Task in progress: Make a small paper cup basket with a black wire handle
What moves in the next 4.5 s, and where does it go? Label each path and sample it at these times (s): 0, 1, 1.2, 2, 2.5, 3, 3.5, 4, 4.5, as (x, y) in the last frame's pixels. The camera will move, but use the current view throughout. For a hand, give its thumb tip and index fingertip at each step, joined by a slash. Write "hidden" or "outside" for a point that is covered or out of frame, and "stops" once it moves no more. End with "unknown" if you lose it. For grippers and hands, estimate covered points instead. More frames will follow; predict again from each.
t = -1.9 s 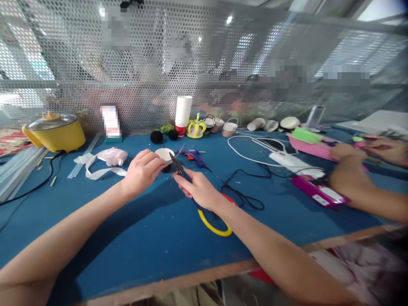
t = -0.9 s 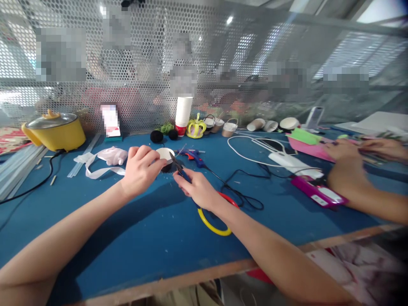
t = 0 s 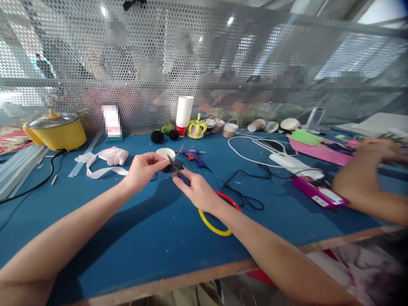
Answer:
left hand: (169, 161)/(165, 166) (165, 157)/(162, 157) (161, 159)/(166, 156) (164, 164)/(169, 162) (169, 161)/(163, 163) (164, 162)/(169, 158) (163, 167)/(167, 165) (164, 163)/(167, 157) (170, 159)/(166, 169)

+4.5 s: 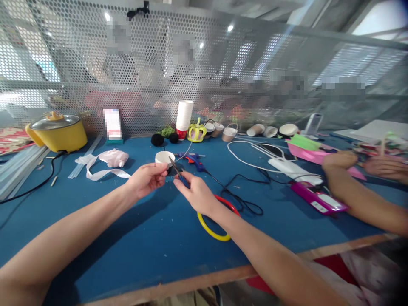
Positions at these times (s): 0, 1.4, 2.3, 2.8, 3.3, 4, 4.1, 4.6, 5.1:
left hand: (169, 163)/(165, 172) (166, 163)/(164, 170) (167, 165)/(165, 164) (167, 167)/(165, 170) (163, 173)/(169, 161) (167, 165)/(162, 168) (169, 167)/(165, 170) (167, 170)/(168, 169) (171, 165)/(168, 170)

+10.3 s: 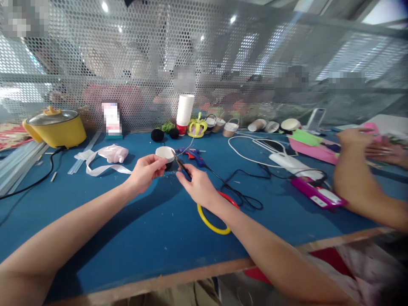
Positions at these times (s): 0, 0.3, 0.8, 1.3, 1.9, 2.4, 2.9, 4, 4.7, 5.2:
short thin wire: (175, 158) (174, 158) (171, 162) (157, 150) (165, 158) (164, 159) (163, 162) (162, 164) (160, 165) (152, 182)
left hand: (168, 158)/(163, 164) (169, 160)/(165, 166) (169, 164)/(169, 163) (160, 148)/(155, 149) (172, 157)/(166, 161) (169, 157)/(165, 159) (172, 158)/(169, 161) (171, 157)/(165, 160) (169, 155)/(164, 162) (170, 162)/(168, 167)
right hand: (178, 172)/(177, 171) (178, 172)/(177, 170) (172, 178)/(170, 181) (175, 177)/(171, 169) (177, 174)/(176, 168) (177, 175)/(175, 167) (177, 176)/(174, 173) (175, 177)/(172, 169) (175, 176)/(174, 170) (181, 177)/(177, 165)

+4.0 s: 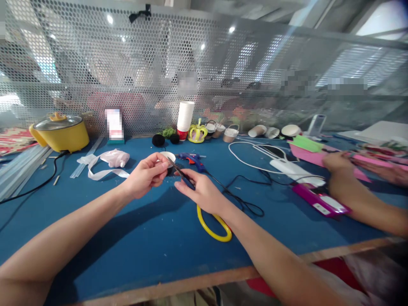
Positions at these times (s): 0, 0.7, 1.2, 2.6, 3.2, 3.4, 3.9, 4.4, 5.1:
short thin wire: (162, 169) (160, 170) (152, 187) (149, 185) (147, 185) (152, 178) (152, 178) (147, 183) (151, 179)

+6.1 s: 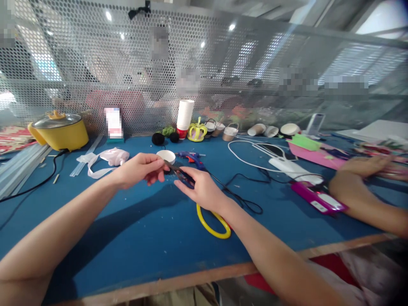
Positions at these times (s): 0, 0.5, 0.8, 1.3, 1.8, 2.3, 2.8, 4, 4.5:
short thin wire: (152, 172) (148, 179) (150, 176) (154, 173) (156, 172) (156, 173) (156, 175) (156, 171) (154, 171)
right hand: (175, 181)/(174, 171) (175, 184)/(169, 173) (175, 182)/(170, 179) (174, 181)/(173, 171) (176, 181)/(173, 173) (178, 183)/(172, 172) (178, 183)/(174, 169) (177, 182)/(172, 178) (176, 181)/(174, 169)

